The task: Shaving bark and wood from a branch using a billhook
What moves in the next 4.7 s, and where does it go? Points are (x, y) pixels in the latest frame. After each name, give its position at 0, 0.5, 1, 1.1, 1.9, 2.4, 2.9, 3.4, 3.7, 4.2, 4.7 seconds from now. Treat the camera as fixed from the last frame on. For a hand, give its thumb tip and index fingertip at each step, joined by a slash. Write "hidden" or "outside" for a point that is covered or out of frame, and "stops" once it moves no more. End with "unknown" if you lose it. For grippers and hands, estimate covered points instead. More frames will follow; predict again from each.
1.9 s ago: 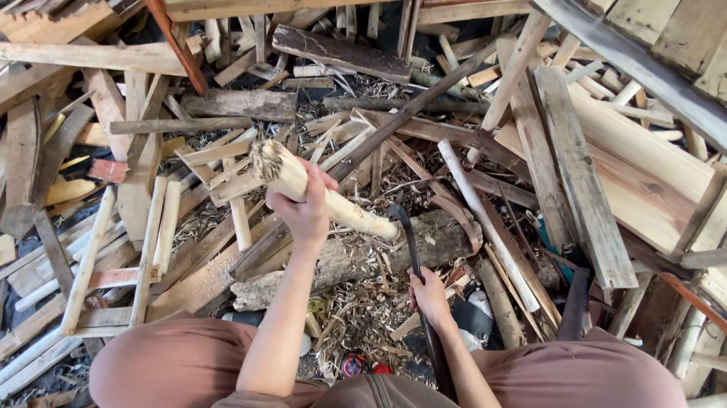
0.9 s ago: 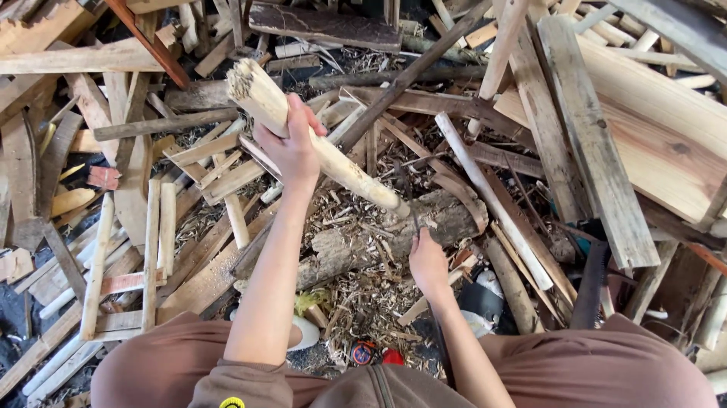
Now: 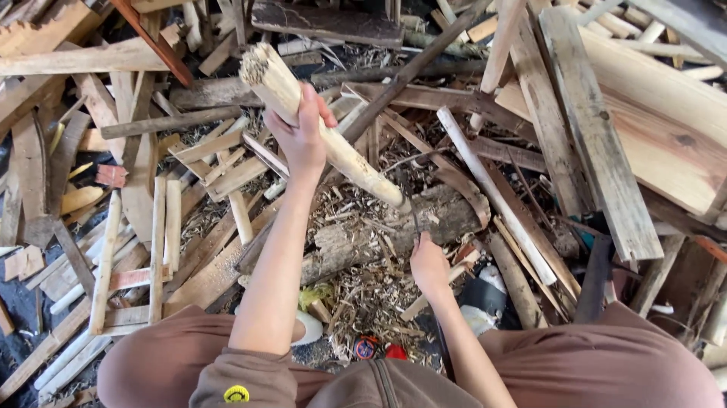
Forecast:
pale debarked branch: (324, 138) (328, 140) (324, 147) (321, 156) (316, 138) (306, 140) (319, 146) (326, 141) (323, 152) (306, 190) (291, 256)
dark curved billhook: (421, 244) (417, 249) (420, 248) (425, 256) (411, 242) (410, 243) (416, 242) (426, 245) (428, 247) (425, 259) (445, 239)
left hand: (313, 90)/(320, 103) (315, 89)/(322, 102) (303, 96)/(308, 102) (298, 98)/(304, 102) (293, 87)/(299, 89) (279, 90)/(289, 107) (292, 88)/(293, 95) (314, 91)/(307, 83) (315, 96)/(311, 96) (304, 159)/(299, 150) (223, 277)/(228, 267)
right hand: (419, 240)/(422, 240) (416, 241)/(418, 244) (421, 250)/(423, 253) (422, 245)/(424, 252) (411, 242)/(416, 242) (410, 241)/(414, 243) (408, 240)/(410, 246) (419, 247)/(422, 252) (420, 242)/(424, 249) (419, 254)/(420, 262) (439, 240)/(431, 243)

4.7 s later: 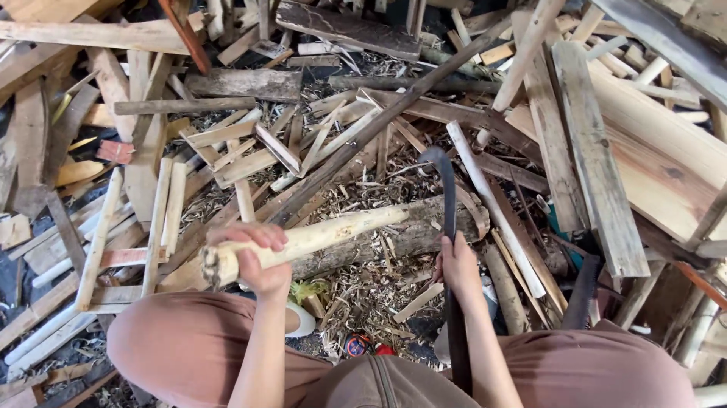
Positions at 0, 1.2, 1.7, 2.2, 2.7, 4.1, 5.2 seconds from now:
pale debarked branch: (307, 239) (297, 253) (296, 253) (294, 248) (292, 258) (308, 262) (313, 255)
dark curved billhook: (450, 240) (371, 276) (402, 273) (374, 284) (390, 279) (414, 274) (403, 265)
left hand: (241, 252)/(245, 244) (178, 303)/(186, 307) (174, 295)/(187, 294) (167, 283)/(176, 286) (171, 314)/(189, 299) (196, 332)/(222, 339) (207, 325)/(236, 327)
right hand: (444, 241)/(436, 243) (374, 287)/(370, 296) (392, 283)/(386, 290) (371, 291)/(372, 305) (389, 285)/(389, 298) (411, 264)/(403, 278) (398, 262)/(394, 276)

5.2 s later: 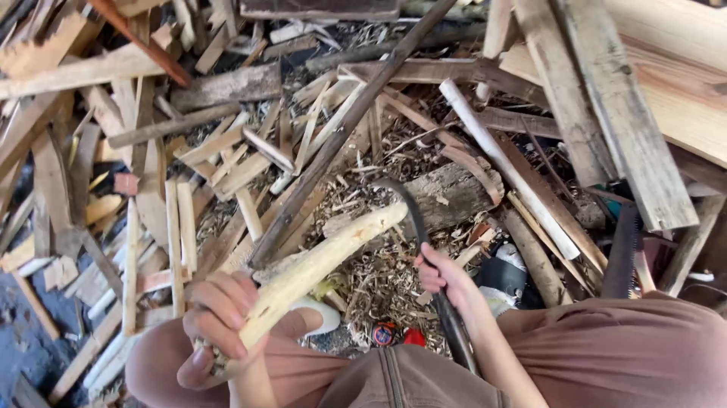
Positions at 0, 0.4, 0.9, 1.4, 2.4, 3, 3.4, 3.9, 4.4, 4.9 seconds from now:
pale debarked branch: (314, 269) (321, 270) (325, 274) (332, 270) (342, 274) (325, 280) (332, 285) (319, 278) (313, 271) (312, 274)
dark curved billhook: (426, 252) (435, 254) (407, 266) (422, 260) (452, 271) (437, 264) (436, 279) (403, 286) (386, 292) (397, 273)
left hand: (209, 362)/(242, 357) (220, 374)/(242, 359) (208, 363)/(245, 351) (222, 368)/(251, 368) (236, 378)/(276, 386) (235, 372)/(279, 373) (253, 350)/(296, 361) (274, 337)/(264, 292) (254, 331)/(259, 288) (238, 345)/(253, 296)
right hand: (421, 249)/(418, 266) (427, 253)/(430, 266) (411, 269)/(412, 288) (424, 263)/(421, 278) (455, 270)/(451, 287) (425, 278)/(423, 275) (425, 286)/(423, 288) (397, 297)/(393, 288) (392, 297)/(388, 296) (397, 275)/(403, 271)

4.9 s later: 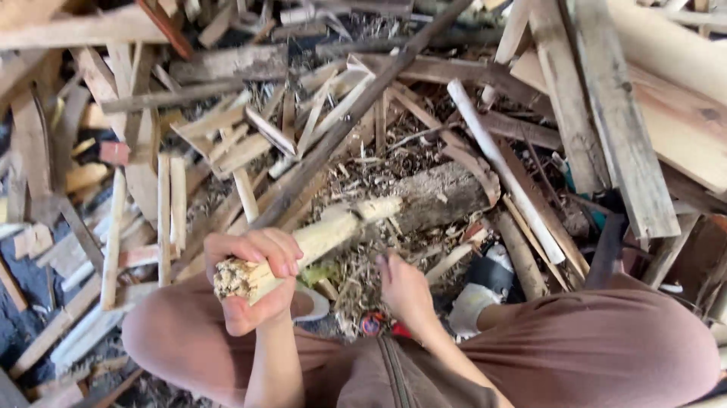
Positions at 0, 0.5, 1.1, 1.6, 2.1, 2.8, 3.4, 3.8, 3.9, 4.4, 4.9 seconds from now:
dark curved billhook: (384, 258) (399, 246) (377, 257) (355, 269) (350, 268) (367, 262) (350, 266) (337, 281) (360, 264) (387, 254) (391, 237)
left hand: (236, 303)/(251, 258) (229, 313)/(247, 270) (218, 307)/(240, 263) (197, 304)/(226, 260) (202, 310)/(233, 256) (201, 311)/(234, 271) (190, 301)/(224, 263) (193, 297)/(213, 239) (193, 299)/(225, 241) (206, 321)/(250, 261) (214, 312)/(259, 260)
right hand: (384, 260)/(390, 257) (392, 250)/(395, 258) (378, 263)/(386, 259) (362, 275)/(366, 267) (358, 274)/(357, 269) (363, 274)/(362, 279) (362, 271)/(362, 273) (354, 291)/(347, 284) (361, 272)/(356, 278) (384, 258)/(383, 271) (386, 241)/(390, 261)

